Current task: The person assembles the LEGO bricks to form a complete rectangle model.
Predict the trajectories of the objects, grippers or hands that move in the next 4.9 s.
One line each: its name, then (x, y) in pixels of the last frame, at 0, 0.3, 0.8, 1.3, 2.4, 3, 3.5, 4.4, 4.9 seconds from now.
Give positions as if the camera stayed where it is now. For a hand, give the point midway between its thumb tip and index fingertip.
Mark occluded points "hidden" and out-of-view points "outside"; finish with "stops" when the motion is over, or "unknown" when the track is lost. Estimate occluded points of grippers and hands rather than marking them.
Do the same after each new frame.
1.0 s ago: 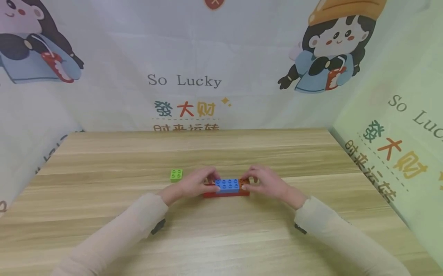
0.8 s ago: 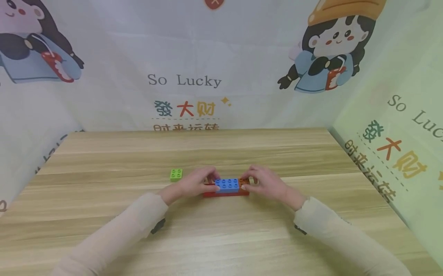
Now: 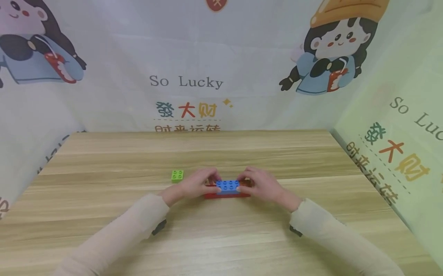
left hand: (216, 182) (216, 182) (216, 183) (210, 181) (183, 171) (178, 172) (179, 172) stops

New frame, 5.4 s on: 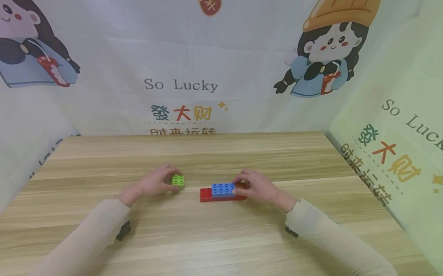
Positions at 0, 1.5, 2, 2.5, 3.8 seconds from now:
small lime green brick: (179, 182) (196, 187) (202, 189) (205, 190) (206, 189)
left hand: (179, 179) (195, 184) (202, 186) (204, 186) (206, 186)

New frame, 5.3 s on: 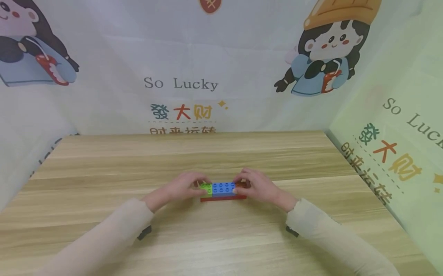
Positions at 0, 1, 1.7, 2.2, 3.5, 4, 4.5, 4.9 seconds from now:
small lime green brick: (206, 189) (206, 190) (206, 188) (206, 189) (205, 189) (205, 183) (205, 182) (205, 177)
red, blue and orange brick assembly: (224, 192) (224, 192) (224, 192) (224, 192) (223, 191) (223, 186) (223, 185) (223, 180)
right hand: (227, 184) (227, 184) (227, 184) (227, 184) (233, 182) (231, 176) (231, 181) (231, 177)

